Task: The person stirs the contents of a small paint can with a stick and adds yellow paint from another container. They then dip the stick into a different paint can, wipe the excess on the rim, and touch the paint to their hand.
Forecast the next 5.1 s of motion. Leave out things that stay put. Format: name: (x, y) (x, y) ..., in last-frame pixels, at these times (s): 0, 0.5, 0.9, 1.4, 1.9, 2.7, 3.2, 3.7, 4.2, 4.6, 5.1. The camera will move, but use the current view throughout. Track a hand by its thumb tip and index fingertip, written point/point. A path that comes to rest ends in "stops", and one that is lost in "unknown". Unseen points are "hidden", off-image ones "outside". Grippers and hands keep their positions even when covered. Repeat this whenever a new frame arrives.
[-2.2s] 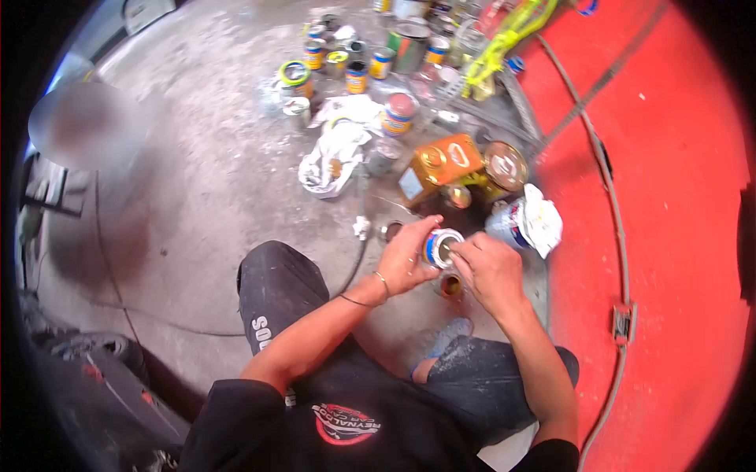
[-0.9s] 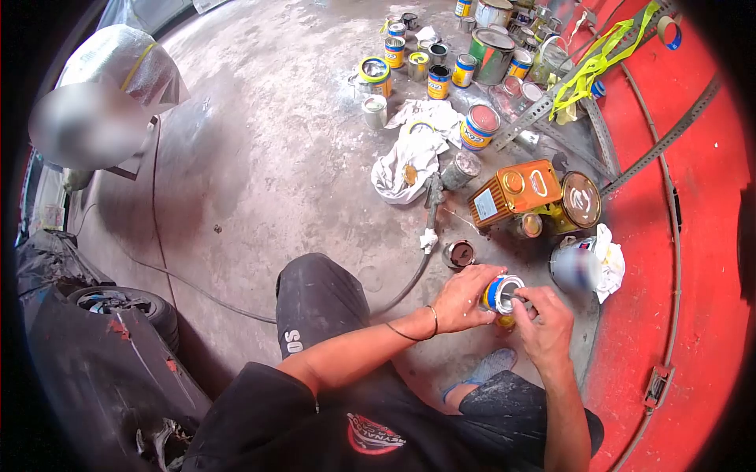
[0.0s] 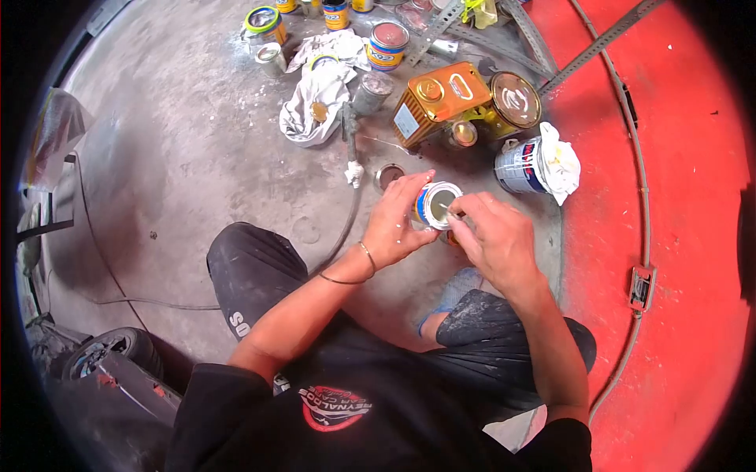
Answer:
small paint can with blue and yellow label: (438, 205) (440, 208) (439, 209) (426, 176) (419, 158) (388, 175) (393, 174) (440, 205) (451, 210) (468, 206) (475, 184)
flat metal stirring stick: (448, 209) (456, 204) (450, 214) (470, 184) (498, 154) (394, 177) (403, 177) (462, 208) (473, 220) (488, 213) (495, 190)
left hand: (434, 227)/(434, 174) (430, 229)/(432, 177) (428, 229)/(432, 177) (424, 199)/(412, 147) (419, 184)/(400, 130) (385, 208)/(358, 140) (390, 206)/(364, 140) (431, 230)/(433, 171) (447, 231)/(446, 184) (465, 228)/(466, 185) (477, 207)/(464, 162)
right hand: (457, 223)/(458, 208) (466, 216)/(474, 206) (461, 217)/(466, 207) (506, 195)/(509, 190) (548, 176)/(549, 170) (413, 177)/(415, 169) (418, 175)/(423, 170) (469, 219)/(468, 204) (480, 229)/(478, 217) (489, 220)/(491, 204) (516, 227)/(534, 216)

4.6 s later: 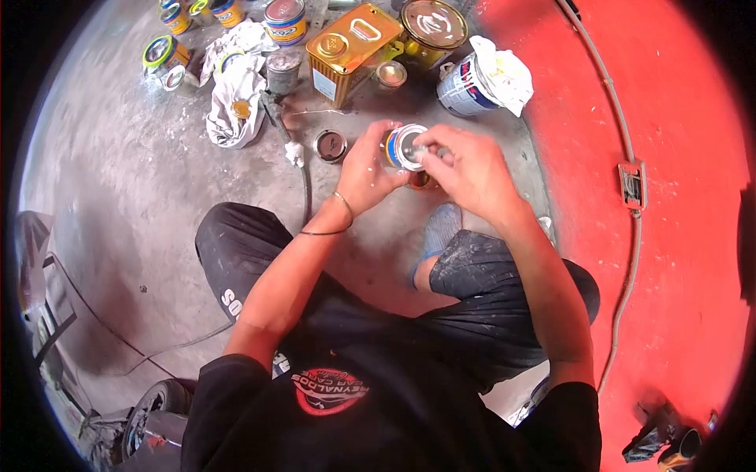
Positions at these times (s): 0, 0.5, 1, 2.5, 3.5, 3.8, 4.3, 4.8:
small paint can with blue and yellow label: (406, 147) (405, 123) (324, 126) (392, 144) (394, 138) (394, 140) (394, 137) (384, 159)
flat metal stirring stick: (423, 149) (428, 121) (337, 110) (405, 127) (406, 122) (407, 125) (400, 123) (393, 150)
small open tin of yellow paint: (421, 179) (421, 179) (418, 175) (413, 142) (394, 147) (392, 154) (433, 128) (413, 146)
left hand: (411, 171)/(396, 126) (415, 146)/(385, 104) (344, 147)/(300, 111) (400, 167)/(370, 129) (400, 162)/(371, 121) (400, 163)/(372, 123) (403, 159)/(373, 126) (390, 183)/(367, 133)
right hand: (426, 156)/(424, 138) (473, 152)/(489, 135) (412, 190)/(436, 158) (441, 158)/(433, 103) (435, 162)/(419, 107) (435, 164)/(418, 112) (436, 144)/(454, 107) (441, 154)/(460, 124)

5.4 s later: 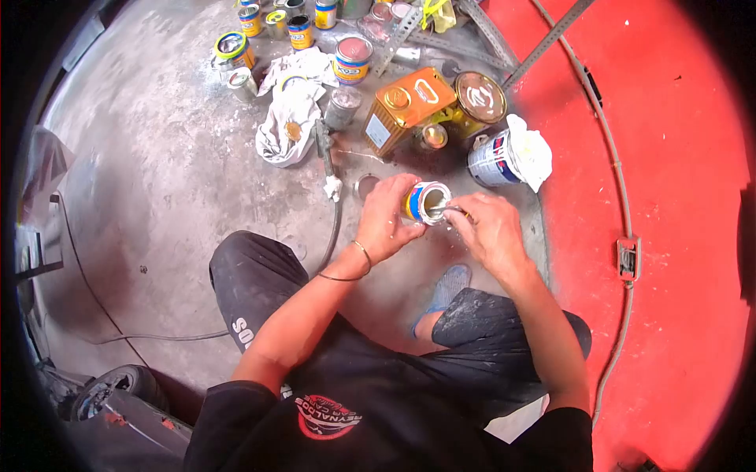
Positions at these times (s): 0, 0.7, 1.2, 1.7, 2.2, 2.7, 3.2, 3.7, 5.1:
small paint can with blue and yellow label: (426, 203) (433, 248) (433, 232) (430, 231) (428, 218) (427, 219) (428, 218) (425, 209) (401, 162)
flat metal stirring stick: (445, 209) (449, 238) (444, 225) (440, 222) (438, 218) (438, 209) (441, 209) (442, 203) (471, 162)
left hand: (421, 226)/(416, 181) (426, 269)/(426, 230) (428, 254)/(424, 214) (428, 252)/(424, 209) (424, 241)/(419, 200) (424, 240)/(419, 198) (425, 240)/(421, 198) (414, 226)/(415, 185) (405, 184)/(384, 145)
right hand: (451, 217)/(454, 210) (453, 241)/(456, 238) (453, 229)/(451, 220) (450, 227)/(443, 215) (450, 223)/(445, 211) (452, 217)/(449, 206) (454, 218)/(452, 210) (455, 214)/(455, 203) (517, 178)/(505, 173)

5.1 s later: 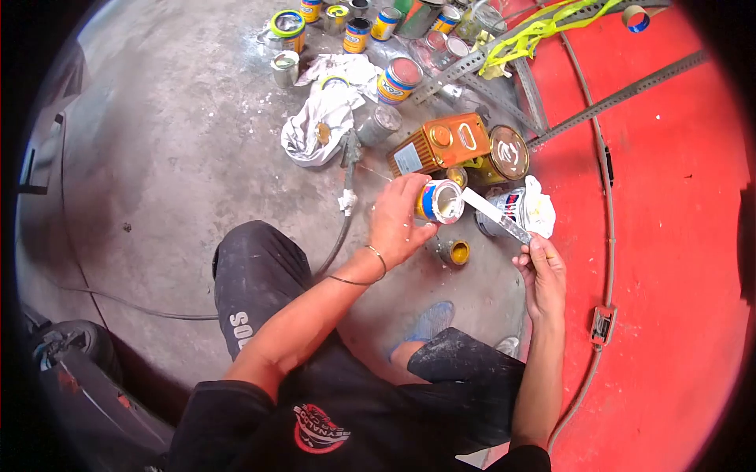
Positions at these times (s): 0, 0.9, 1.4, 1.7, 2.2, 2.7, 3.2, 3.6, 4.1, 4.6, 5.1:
small paint can with blue and yellow label: (441, 202) (397, 219) (431, 229) (446, 223) (450, 230) (436, 201) (435, 201) (450, 248) (449, 244) (455, 239) (455, 239)
flat metal stirring stick: (499, 217) (414, 213) (447, 226) (460, 227) (466, 230) (474, 216) (501, 211) (477, 252) (445, 236) (450, 229) (467, 235)
small open tin of yellow paint: (456, 253) (456, 253) (456, 253) (456, 253) (456, 253) (456, 253) (456, 253) (456, 253) (461, 252) (470, 245) (476, 244)
left hand: (437, 223)/(430, 182) (393, 241)/(379, 197) (425, 248)/(422, 206) (430, 241)/(436, 199) (433, 245)/(441, 203) (427, 220)/(423, 180) (424, 219)/(423, 180) (441, 267)/(442, 231) (446, 260)/(440, 226) (438, 251)/(444, 216) (458, 186)/(465, 177)
right hand: (536, 242)/(525, 234) (431, 213)/(420, 195) (460, 230)/(456, 219) (466, 240)/(472, 228) (471, 242)/(477, 236) (509, 234)/(512, 231) (539, 235)/(541, 231) (497, 256)/(498, 248) (465, 274)/(484, 249) (469, 256)/(488, 232) (473, 243)/(483, 228)

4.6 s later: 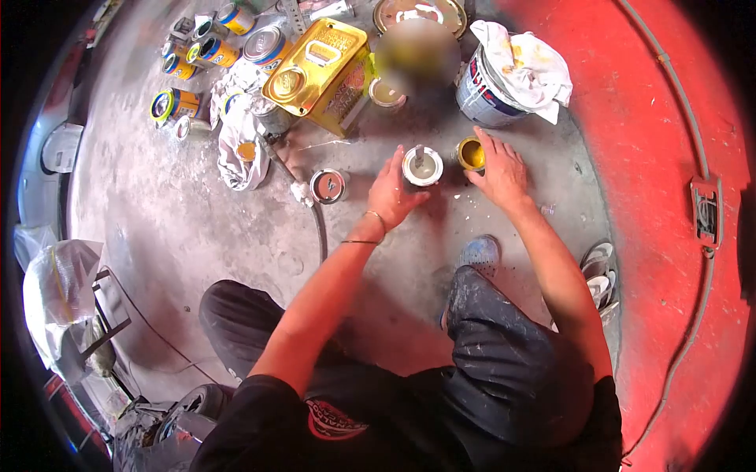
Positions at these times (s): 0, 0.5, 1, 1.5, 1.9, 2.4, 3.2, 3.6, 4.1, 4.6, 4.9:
flat metal stirring stick: (419, 156) (430, 157) (430, 168) (451, 166) (453, 169) (463, 177) (457, 164) (454, 157) (510, 130) (343, 205) (183, 323)
silver paint can with white drips: (387, 94) (391, 87) (397, 145) (389, 144) (389, 144) (387, 142) (412, 154) (413, 141) (384, 117) (165, 231) (220, 236)
small round metal can lid: (387, 91) (391, 84) (396, 141) (368, 137) (403, 242) (391, 248) stops
left hand: (420, 190)/(400, 145) (400, 99)/(404, 82) (393, 158)/(402, 131) (387, 146)/(361, 121) (391, 227)/(394, 242) (396, 162)/(380, 130) (408, 165)/(397, 119) (414, 160)/(399, 112) (409, 147)/(377, 78) (290, 222)/(211, 101) (298, 231)/(242, 152)
right hand: (471, 173)/(479, 129) (432, 167)/(433, 139) (424, 173)/(431, 166) (475, 159)/(477, 155) (477, 172)/(479, 168) (501, 190)/(497, 184) (504, 182)/(497, 174) (482, 167)/(479, 160) (590, 172)/(576, 154) unknown

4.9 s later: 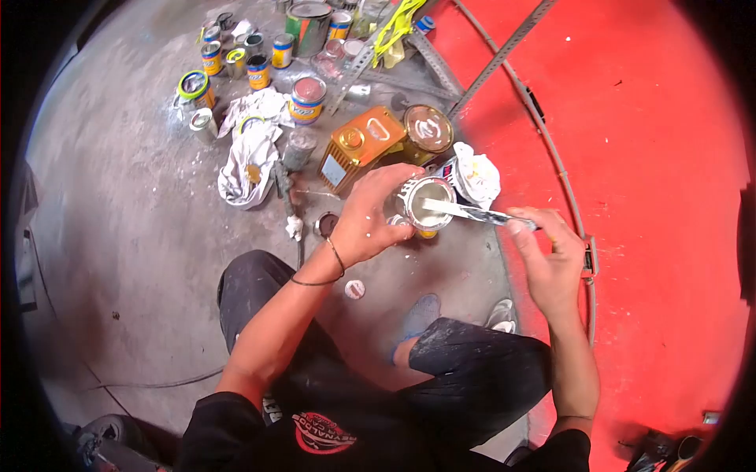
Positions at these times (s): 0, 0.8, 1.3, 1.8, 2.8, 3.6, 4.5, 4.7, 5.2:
flat metal stirring stick: (475, 214) (464, 212) (490, 203) (450, 224) (427, 213) (434, 216) (445, 195) (457, 188) (475, 187)
silver paint can with white drips: (424, 203) (422, 204) (418, 202) (429, 215) (410, 213) (410, 216) (400, 199) stops
left hand: (409, 225)/(418, 173) (407, 224)/(411, 181) (406, 224)/(408, 181) (415, 235)/(419, 191) (398, 230)/(401, 190) (394, 232)/(400, 194) (389, 218)/(388, 179) (390, 213)/(386, 174) (396, 218)/(393, 177)
right hand: (512, 228)/(515, 210) (506, 217)/(499, 214) (532, 215)/(525, 210) (463, 232)/(460, 219) (439, 219)/(439, 210) (441, 222)/(441, 213) (479, 200)/(476, 197) (499, 198)/(496, 194) (515, 197)/(512, 191)

